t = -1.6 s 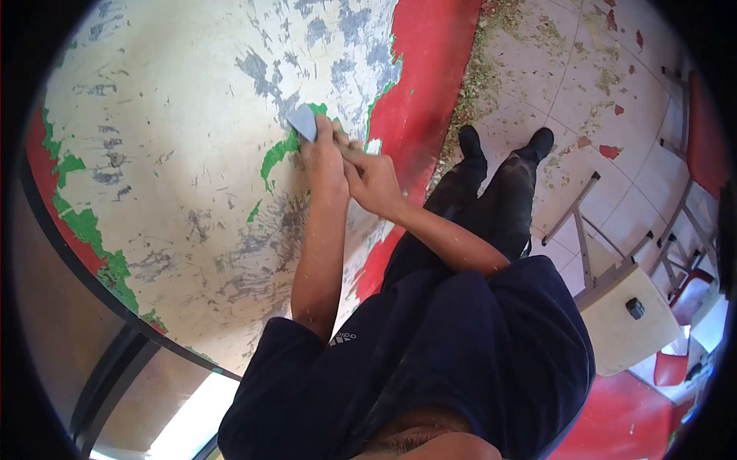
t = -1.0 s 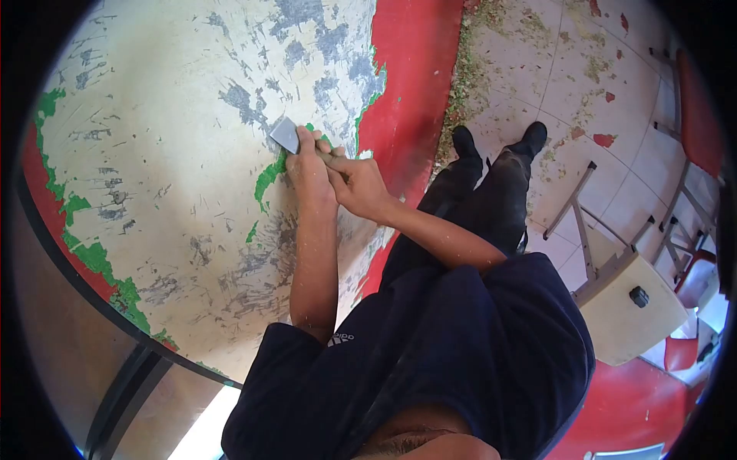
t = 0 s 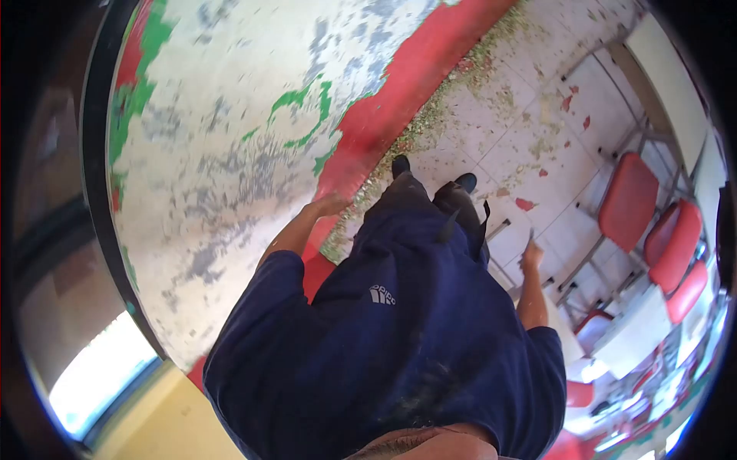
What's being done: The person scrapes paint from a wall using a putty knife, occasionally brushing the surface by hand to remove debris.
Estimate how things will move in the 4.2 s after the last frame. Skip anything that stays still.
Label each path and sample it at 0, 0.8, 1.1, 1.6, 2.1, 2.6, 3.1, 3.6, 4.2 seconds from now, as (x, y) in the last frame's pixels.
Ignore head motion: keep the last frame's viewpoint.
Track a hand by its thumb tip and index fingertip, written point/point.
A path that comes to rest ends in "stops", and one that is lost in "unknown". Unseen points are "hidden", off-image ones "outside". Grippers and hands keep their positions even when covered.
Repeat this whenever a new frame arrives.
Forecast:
metal putty knife: (531, 240) (458, 145) (445, 230) (432, 271) (437, 259) (450, 208) (353, 149) (349, 145) (387, 96)
left hand: (351, 205)/(349, 210) (336, 232)/(338, 236) (324, 229)/(325, 230) (327, 161)/(336, 151) (334, 161)/(336, 149) (354, 162)/(350, 147) (359, 141)/(364, 150) (355, 137)/(359, 144) (386, 90)/(384, 100)
right hand: (532, 234)/(524, 251) (456, 150)/(458, 145) (442, 230)/(449, 227) (426, 276)/(432, 272) (435, 262)/(439, 261) (446, 212)/(449, 206) (356, 165)/(358, 152) (349, 163)/(350, 150) (389, 114)/(387, 105)

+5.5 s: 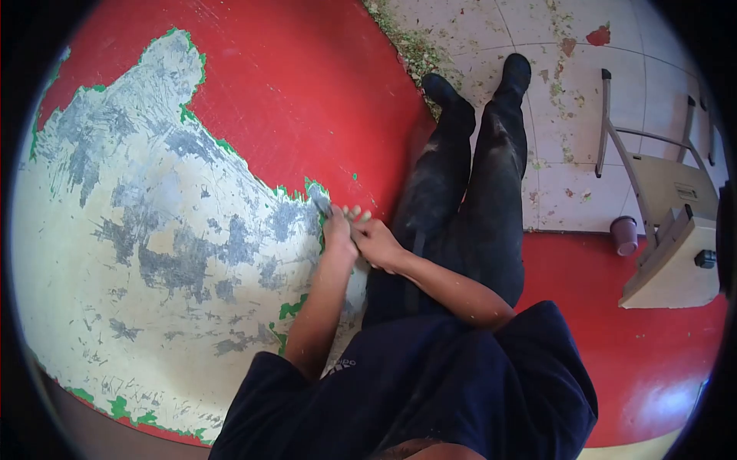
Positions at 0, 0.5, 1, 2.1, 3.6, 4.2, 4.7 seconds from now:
metal putty knife: (330, 212) (334, 209) (336, 207) (340, 204) (335, 197) (335, 207) (340, 235)
left hand: (335, 203)/(347, 208) (335, 201)/(348, 206) (338, 200)/(348, 205) (342, 195)/(352, 198) (340, 194)/(345, 197) (341, 200)/(343, 200) (343, 221)/(351, 224)
right hand: (354, 229)/(353, 243) (356, 222)/(349, 227) (354, 220)/(350, 234) (360, 220)/(355, 234) (355, 218)/(353, 233) (354, 225)/(352, 239) (364, 246)/(357, 257)

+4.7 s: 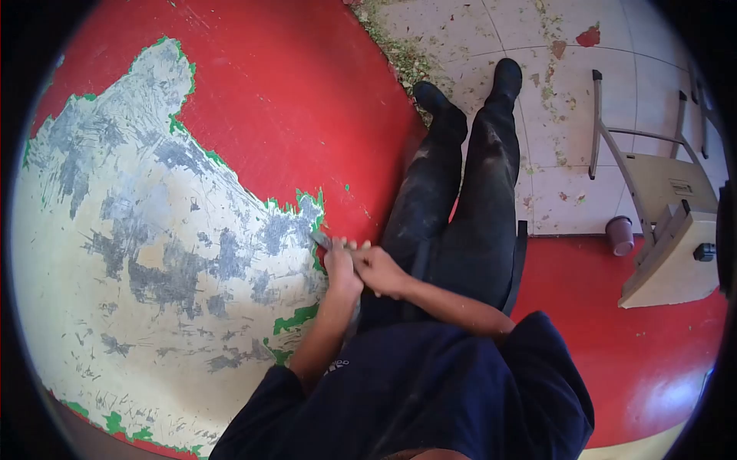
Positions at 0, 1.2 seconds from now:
metal putty knife: (333, 247) (326, 217)
left hand: (336, 233)/(345, 236) (327, 207)/(338, 213)
right hand: (357, 259)/(351, 270) (355, 230)/(354, 240)

